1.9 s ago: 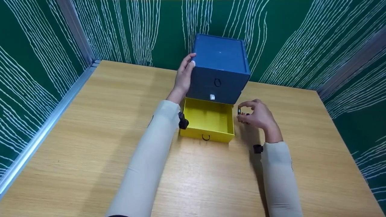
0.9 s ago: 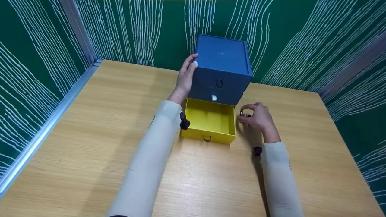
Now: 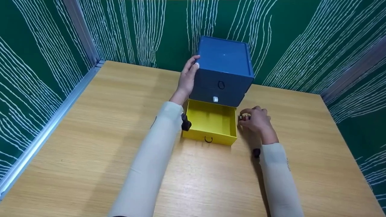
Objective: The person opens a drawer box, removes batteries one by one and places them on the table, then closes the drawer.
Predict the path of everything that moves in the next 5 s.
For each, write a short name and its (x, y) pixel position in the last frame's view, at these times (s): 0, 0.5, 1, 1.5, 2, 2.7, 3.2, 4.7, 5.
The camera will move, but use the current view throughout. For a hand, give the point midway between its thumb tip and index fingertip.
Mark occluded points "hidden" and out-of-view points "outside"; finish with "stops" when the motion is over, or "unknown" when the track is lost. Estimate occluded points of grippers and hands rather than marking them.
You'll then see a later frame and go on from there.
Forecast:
right hand: (247, 117) (245, 117) (245, 118) (245, 118) (251, 114) (245, 118) (238, 123) (218, 141) (215, 143)

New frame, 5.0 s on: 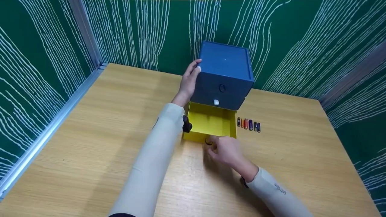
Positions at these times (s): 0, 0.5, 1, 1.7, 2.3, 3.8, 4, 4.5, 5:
yellow drawer: (210, 125) (211, 125) (211, 125) (211, 123) (212, 119) (212, 115) (212, 114) (211, 111) (212, 110)
right hand: (215, 145) (215, 144) (215, 142) (216, 139) (216, 136) (217, 124) (218, 123) (218, 120) (218, 119)

